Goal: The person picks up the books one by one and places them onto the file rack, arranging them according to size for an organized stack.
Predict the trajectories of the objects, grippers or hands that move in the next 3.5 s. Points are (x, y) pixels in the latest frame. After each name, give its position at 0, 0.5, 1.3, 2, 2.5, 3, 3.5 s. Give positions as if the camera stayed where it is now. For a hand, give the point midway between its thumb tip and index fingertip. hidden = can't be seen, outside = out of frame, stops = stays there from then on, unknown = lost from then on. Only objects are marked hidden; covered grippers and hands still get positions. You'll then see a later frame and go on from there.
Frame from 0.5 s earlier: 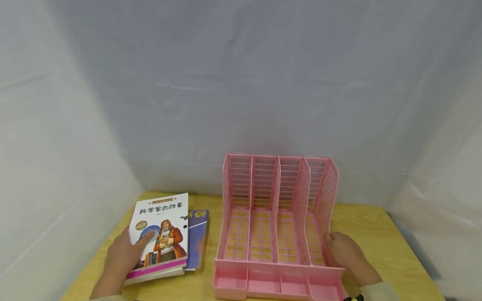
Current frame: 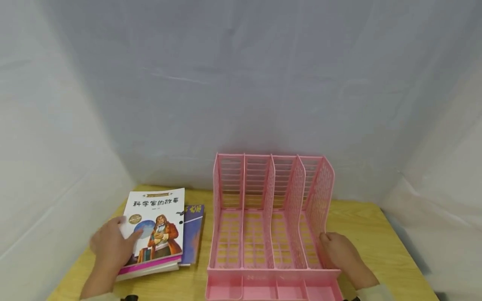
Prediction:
white book with illustrated scientist cover: (152, 226) (152, 225) (147, 206) (147, 204) (142, 204) (140, 205) hidden
left hand: (131, 220) (133, 226) (143, 215) (144, 223) stops
right hand: (311, 234) (319, 236) (317, 235) (328, 230) (327, 239) (339, 224) unknown

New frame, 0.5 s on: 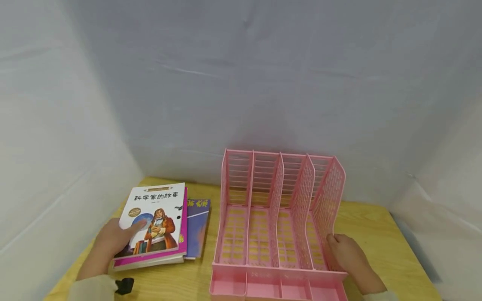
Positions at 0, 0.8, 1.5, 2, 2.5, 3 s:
white book with illustrated scientist cover: (151, 219) (144, 200) (144, 198) (140, 198) (138, 199) hidden
left hand: (133, 219) (140, 209) (141, 216) stops
right hand: (322, 238) (320, 236) (333, 232) (331, 241) (344, 226) unknown

